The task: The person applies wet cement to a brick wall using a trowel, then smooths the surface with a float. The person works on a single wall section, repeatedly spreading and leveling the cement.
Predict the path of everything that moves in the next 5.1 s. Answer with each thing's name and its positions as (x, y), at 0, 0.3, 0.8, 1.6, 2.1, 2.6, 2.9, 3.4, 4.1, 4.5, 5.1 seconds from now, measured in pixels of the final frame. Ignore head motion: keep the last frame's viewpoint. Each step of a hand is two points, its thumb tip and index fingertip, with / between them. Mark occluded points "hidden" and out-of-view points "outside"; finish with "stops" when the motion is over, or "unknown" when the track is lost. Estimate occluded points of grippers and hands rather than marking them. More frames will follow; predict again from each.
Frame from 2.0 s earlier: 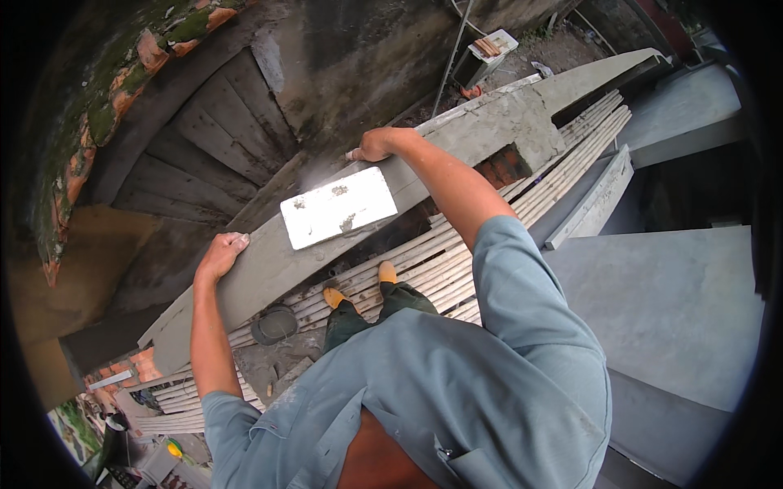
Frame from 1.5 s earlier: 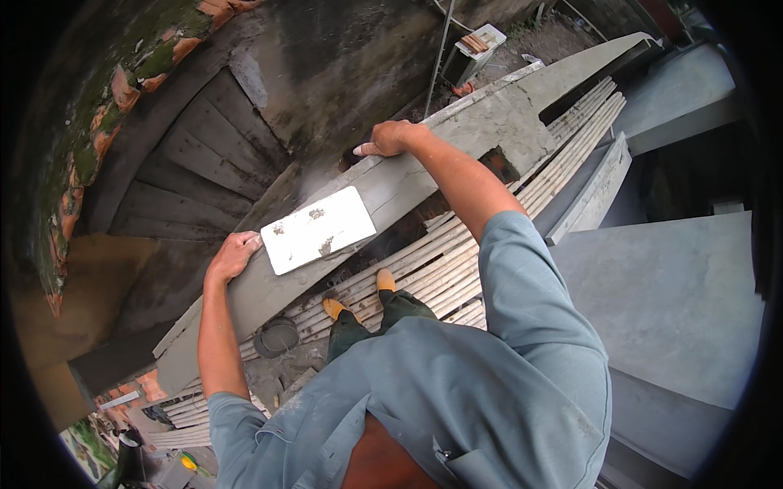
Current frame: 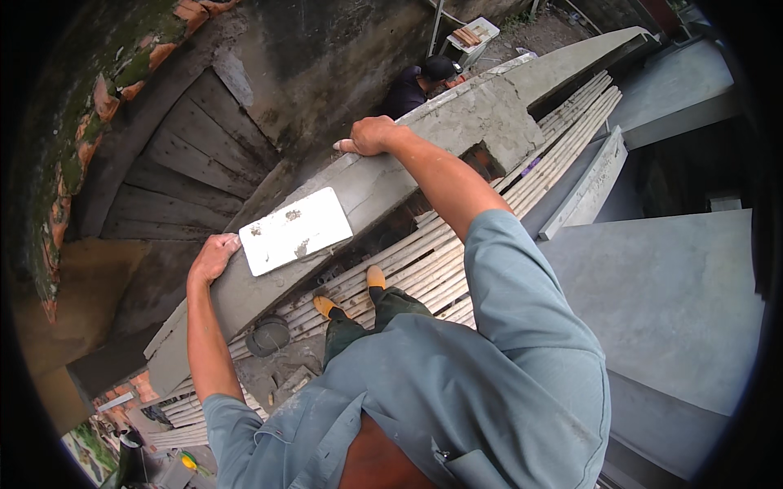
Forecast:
white rectangular foam float: (295, 231) (295, 231) (295, 231) (295, 231) (295, 231) (295, 231) (295, 231) (275, 238) (172, 342) (259, 246) (167, 352)
left hand: (239, 241)/(243, 248) (241, 239)/(243, 246) (248, 235)/(251, 243) (249, 232)/(251, 238) (242, 239)/(242, 247) (244, 237)/(233, 211) (302, 279)/(298, 216) (284, 269)/(279, 225) (187, 348)/(161, 335) (277, 262)/(252, 233) (177, 347)/(155, 346)
right hand: (337, 148)/(362, 146) (339, 147)/(365, 145) (350, 136)/(373, 131) (351, 135)/(373, 127) (320, 157)/(331, 155) (315, 158)/(329, 159) (318, 154)/(333, 154) (329, 142)/(350, 142) (335, 141)/(354, 142) stops

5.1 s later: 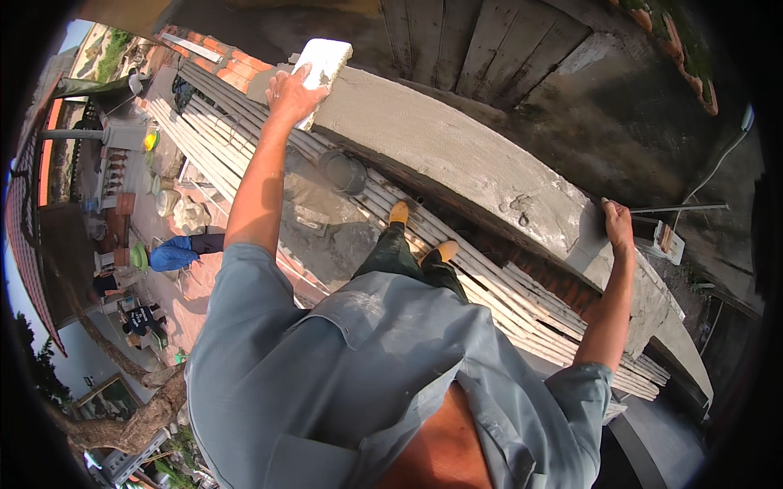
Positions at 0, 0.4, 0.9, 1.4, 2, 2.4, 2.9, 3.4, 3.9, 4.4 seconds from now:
white rectangular foam float: (313, 82) (316, 65) (307, 70) (370, 98) (509, 154) (497, 162) (511, 159) (550, 207) (544, 204) (541, 199)
left hand: (329, 93)/(311, 66) (331, 76)/(315, 50) (328, 78)/(308, 55) (383, 117)/(373, 81) (505, 182)/(515, 144) (498, 195)/(507, 153) (516, 194)/(531, 160) (544, 221)/(564, 186) (595, 176)/(563, 180) (594, 171)/(562, 179)
right hand: (606, 200)/(607, 215) (606, 201)/(608, 216) (605, 202)/(607, 217) (602, 201)/(600, 208) (603, 200)/(600, 207) (603, 198)/(598, 204) (609, 189)/(612, 188) (608, 186)/(614, 187) (598, 197)/(605, 192) (547, 242)/(558, 195)

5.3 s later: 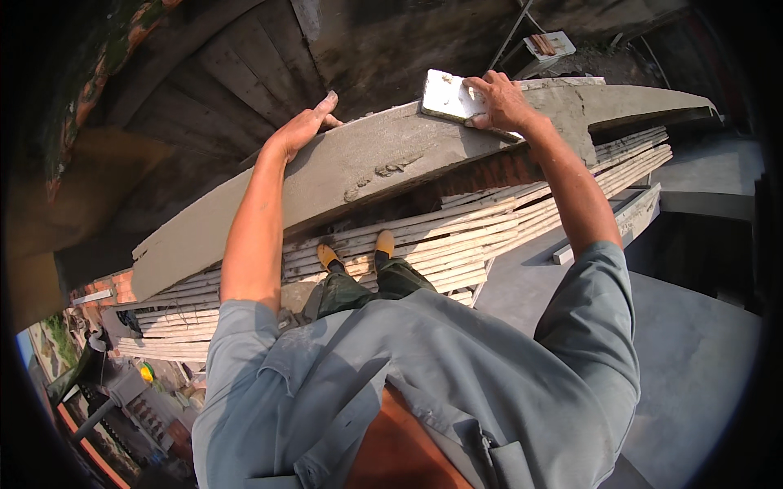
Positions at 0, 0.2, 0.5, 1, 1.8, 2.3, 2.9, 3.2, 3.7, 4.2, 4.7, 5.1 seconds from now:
white rectangular foam float: (467, 105) (511, 99) (492, 113) (504, 116) (505, 115) (503, 115) (503, 114) (504, 114) (533, 119) (577, 109) (579, 108) (570, 108)
left hand: (332, 94)/(340, 125) (332, 97)/(336, 126) (333, 100)/(335, 127) (352, 108)/(347, 125) (376, 105)/(354, 120) (385, 117)/(352, 128) (379, 121)/(348, 127) unknown
right hand: (476, 123)/(467, 83) (506, 112)/(512, 79) (494, 129)/(504, 95) (505, 129)/(514, 94) (500, 132)/(513, 98) (497, 133)/(513, 99) (498, 135)/(514, 98) (499, 136)/(515, 99) (523, 132)/(540, 104) (567, 101)/(585, 100) (565, 100)/(584, 101) (556, 99)/(576, 97)

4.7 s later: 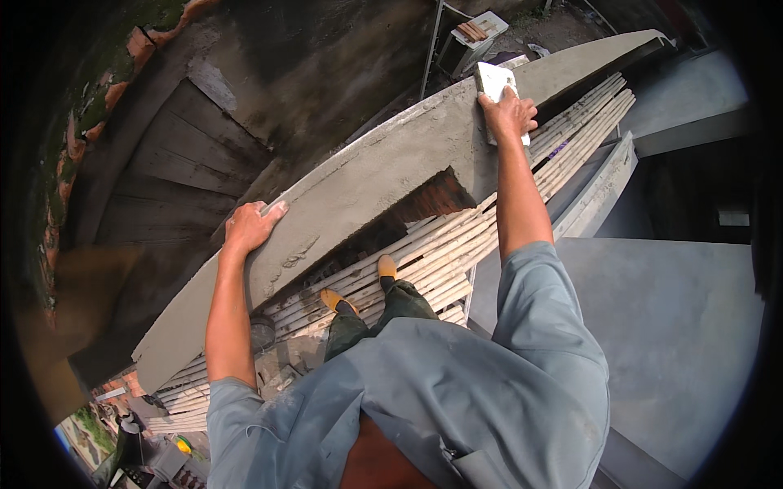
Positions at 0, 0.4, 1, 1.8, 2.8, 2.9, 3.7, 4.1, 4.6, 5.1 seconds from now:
white rectangular foam float: (502, 103) (490, 107) (420, 120) (513, 94) (371, 148) (370, 152) (361, 150) (369, 139) (392, 130) (432, 97)
left hand: (286, 208)/(260, 208) (287, 209)/(262, 209) (288, 207)/(263, 208) (284, 208)/(262, 209) (286, 211)/(263, 211) (287, 211)/(263, 211) (296, 202)/(272, 209) (280, 192)/(275, 214) (273, 192)/(268, 211) (272, 195)/(267, 210)
right hand: (480, 101)/(504, 93) (467, 105)/(492, 93) (405, 139)/(418, 108) (489, 90)/(513, 87) (366, 176)/(365, 138) (370, 173)/(371, 135) (362, 176)/(353, 133) (369, 164)/(363, 124) (384, 149)/(388, 113) (411, 111)/(424, 81)

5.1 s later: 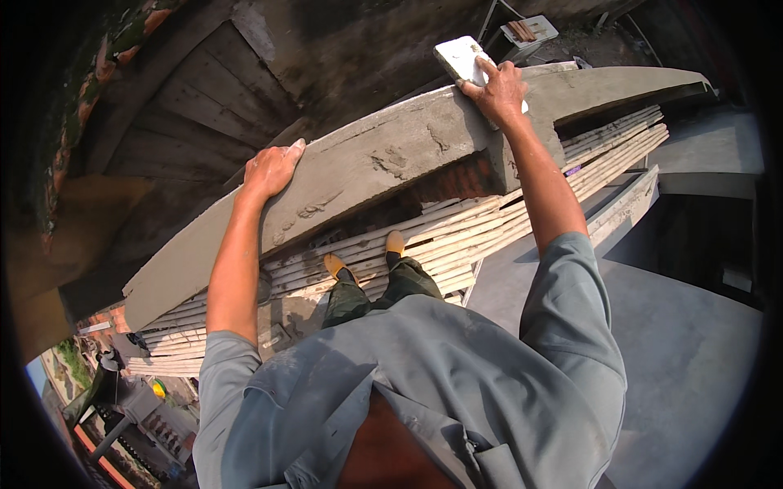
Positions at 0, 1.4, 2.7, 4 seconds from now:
white rectangular foam float: (480, 79) (445, 67) (494, 98) (449, 104)
right hand: (457, 88)/(474, 63) (425, 88)/(444, 53) (477, 104)/(500, 81) (433, 121)/(446, 87)

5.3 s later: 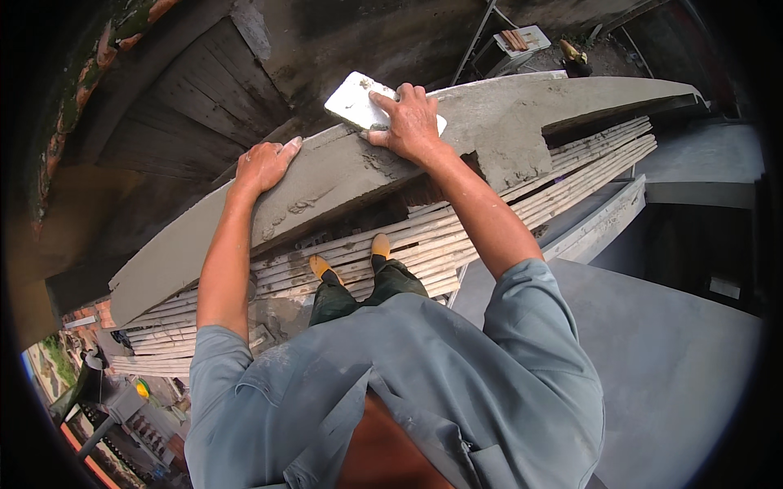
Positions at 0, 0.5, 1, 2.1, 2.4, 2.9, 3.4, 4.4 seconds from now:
white rectangular foam float: (382, 112) (397, 129) (397, 129) (392, 124) (348, 105) (376, 214) (379, 188) (373, 126)
left hand: (299, 142)/(283, 160) (298, 142)/(282, 158) (297, 142)/(281, 158) (365, 146)/(373, 99) (330, 142)/(328, 86) (355, 253)/(369, 206) (359, 228)/(369, 182) (360, 167)/(365, 129)
right hand: (373, 138)/(378, 98) (382, 101)/(397, 70) (371, 83)/(391, 74) (381, 69)/(392, 72) (378, 68)/(389, 72) (377, 71)/(390, 71) (377, 74)/(395, 70) (381, 66)/(388, 69)

